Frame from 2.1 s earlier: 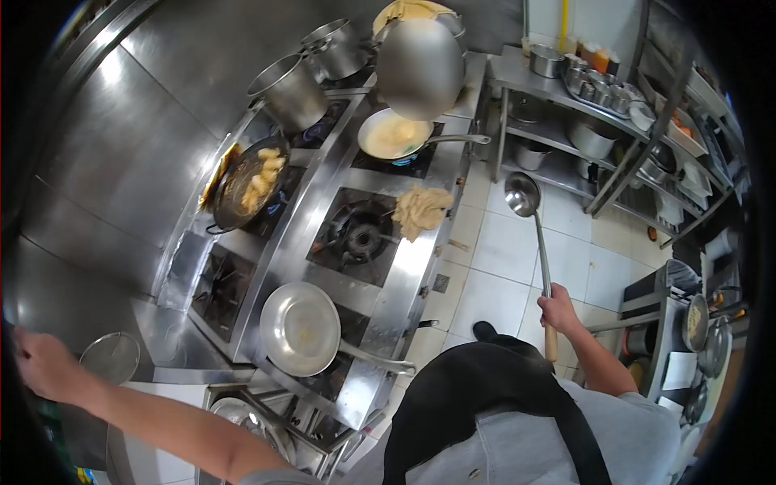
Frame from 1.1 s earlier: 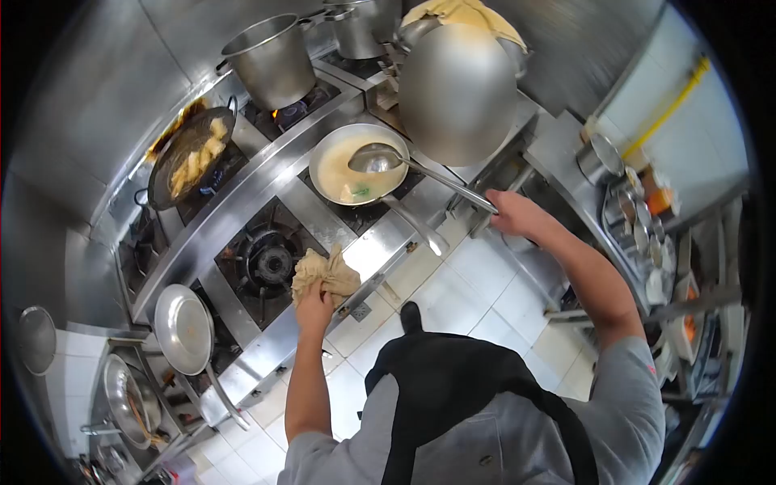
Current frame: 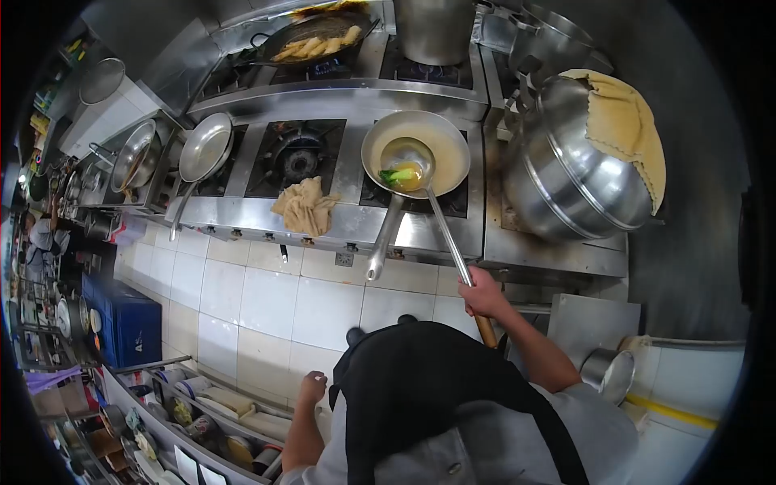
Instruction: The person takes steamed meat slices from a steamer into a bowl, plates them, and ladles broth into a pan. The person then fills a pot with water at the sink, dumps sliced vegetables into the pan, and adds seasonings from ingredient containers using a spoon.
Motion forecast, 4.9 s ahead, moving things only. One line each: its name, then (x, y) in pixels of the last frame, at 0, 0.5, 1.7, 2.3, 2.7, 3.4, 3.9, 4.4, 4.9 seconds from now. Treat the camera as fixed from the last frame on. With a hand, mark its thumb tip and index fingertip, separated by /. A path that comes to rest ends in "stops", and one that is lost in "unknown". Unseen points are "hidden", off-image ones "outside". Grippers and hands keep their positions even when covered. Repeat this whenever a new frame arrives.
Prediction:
long steel ladle with wooden handle: (436, 209) (430, 216) (169, 397) outside (131, 474) (163, 307) (457, 165) (447, 186) (405, 194)
green bok choy piece: (398, 176) (401, 186) (181, 343) (136, 477) hidden hidden hidden hidden hidden
left hand: (325, 378)/(322, 375) (323, 354)/(319, 351) (294, 439)/(297, 436) (346, 463)/(350, 460) (347, 455)/(351, 452) (262, 398)/(266, 398) (355, 255)/(370, 265) (383, 232)/(395, 248) (367, 228)/(383, 244)
right hand: (460, 288)/(463, 286) (459, 301)/(464, 298) (216, 411)/(215, 407) (144, 481)/(144, 479) (141, 460)/(137, 456) (231, 377)/(230, 365) (482, 266)/(484, 253) (458, 267)/(464, 259) (423, 279)/(423, 265)

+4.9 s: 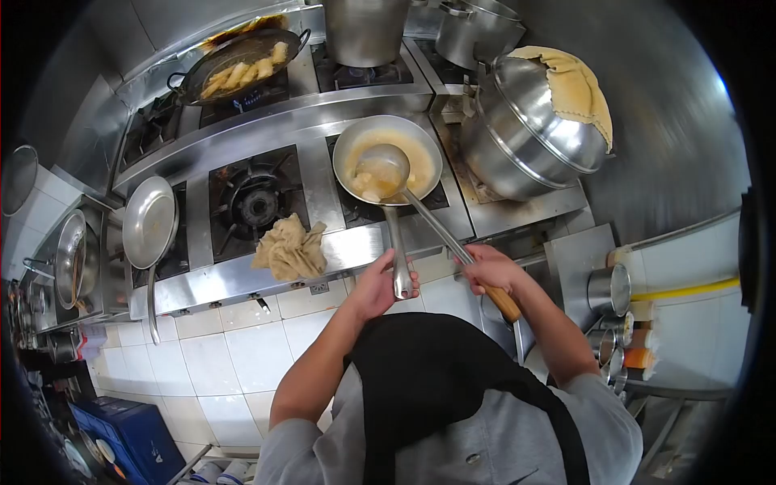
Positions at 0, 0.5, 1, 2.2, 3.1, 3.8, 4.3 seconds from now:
long steel ladle with wooden handle: (417, 204) (425, 196) (434, 206) (441, 213) (436, 189) (424, 183) (419, 178)
frying pan of broth: (387, 160) (390, 159) (398, 159) stops
left hand: (390, 250)/(410, 260) (383, 256)/(399, 265) (368, 212)/(363, 207) (415, 262)/(419, 275) (411, 262)/(416, 276) stops
right hand: (467, 276)/(458, 264) (472, 270)/(460, 256) (476, 278)/(467, 267) (489, 297)/(490, 285) (515, 254)/(514, 241) (514, 233)/(507, 223) (503, 231)/(498, 221)

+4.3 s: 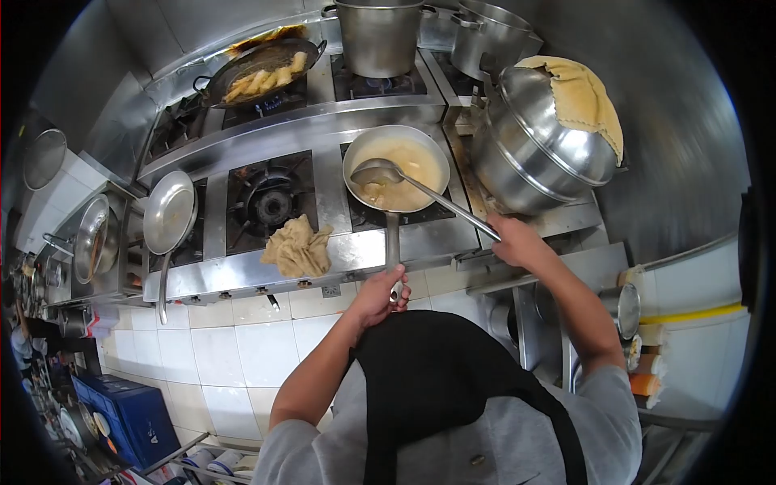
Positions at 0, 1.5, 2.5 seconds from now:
long steel ladle with wooden handle: (418, 186) (437, 196) (463, 156)
left hand: (400, 266)/(405, 281) (312, 349)/(312, 360) (307, 254)/(296, 242)
right hand: (499, 241)/(495, 230) (464, 260)/(466, 257) (490, 266)/(489, 255)

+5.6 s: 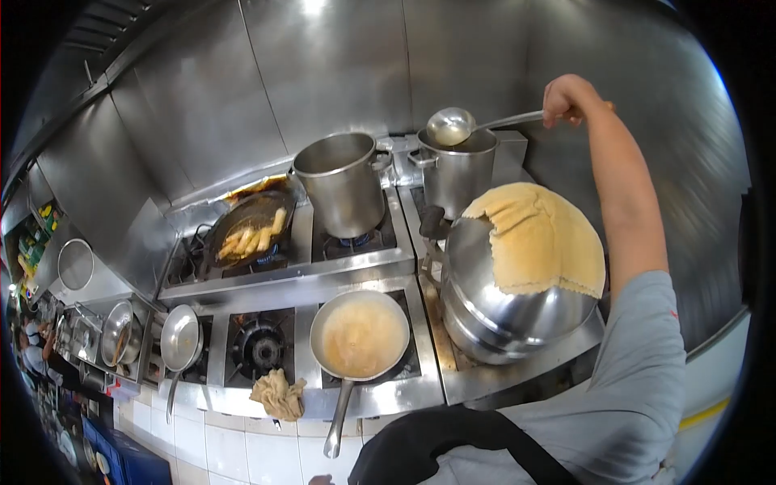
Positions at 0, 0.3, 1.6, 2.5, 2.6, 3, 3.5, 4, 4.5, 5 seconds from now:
long steel ladle with wooden handle: (495, 124) (467, 155) (443, 403) (412, 405) (389, 404) (343, 411) (292, 408) (269, 413) (293, 424) (297, 425)
left hand: (325, 476)/(328, 475) (322, 475)/(322, 471) outside (313, 465)/(311, 465) (299, 463)/(297, 462) (294, 464)/(294, 462) (291, 471)/(293, 468) (285, 449)/(288, 449) (287, 412)/(295, 410) (288, 424)/(296, 425)
right hand: (555, 124)/(560, 119) (559, 155)/(558, 144) (455, 481)/(458, 480) outside outside/(394, 484) outside outside outside/(314, 484) outside outside

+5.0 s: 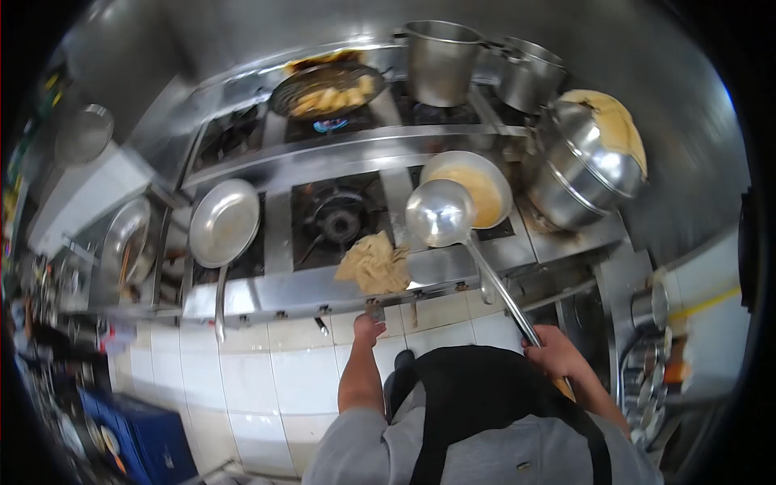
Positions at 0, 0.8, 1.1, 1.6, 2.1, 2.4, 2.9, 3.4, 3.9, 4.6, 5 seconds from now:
long steel ladle with wooden handle: (478, 257) (449, 261) (451, 258) (509, 236) (500, 185) (497, 213) (492, 231) (505, 223) (517, 143) (399, 204) (361, 214)
left hand: (370, 311)/(377, 311) (377, 379)/(375, 378) (384, 377)/(383, 374) (395, 358)/(391, 359) (397, 362)/(392, 361) (388, 387)/(387, 386) (405, 348)/(400, 348) (393, 364)/(390, 363) (400, 358)/(397, 360) (394, 361)/(390, 362) (387, 427)/(382, 424)
right hand: (527, 354)/(526, 350) (517, 334)/(518, 334) (527, 337)/(527, 337) (553, 312)/(554, 315) (548, 240)/(551, 235) (544, 259)/(546, 260) (542, 274)/(543, 278) (551, 279)/(551, 280) (575, 244)/(577, 239) (452, 245)/(459, 248) (380, 274)/(378, 276)

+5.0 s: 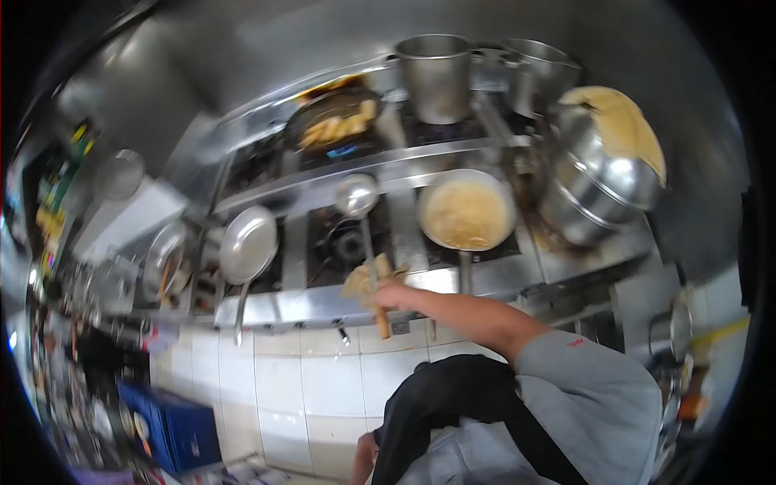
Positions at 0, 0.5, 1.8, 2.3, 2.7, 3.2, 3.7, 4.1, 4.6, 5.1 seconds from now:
domed steel steamer lid: (606, 148) (607, 150) (665, 142) (613, 156) (606, 155) hidden hidden hidden hidden hidden
yellow cloth: (622, 121) (614, 123) (698, 134) (617, 127) (610, 120) hidden hidden hidden hidden hidden
steel bowl of meat slices: hidden hidden (587, 118) (400, 325) (366, 419) outside outside outside outside outside
left hand: (382, 434)/(378, 431) (361, 321)/(364, 321) (569, 96)/(562, 92) (368, 351)/(352, 340) (348, 450)/(331, 444) outside outside outside outside outside
right hand: (368, 296)/(368, 297) (625, 101)/(634, 102) (712, 117)/(710, 120) (626, 103)/(628, 100) (625, 104)/(627, 98) (408, 426)/(402, 422) outside outside outside outside

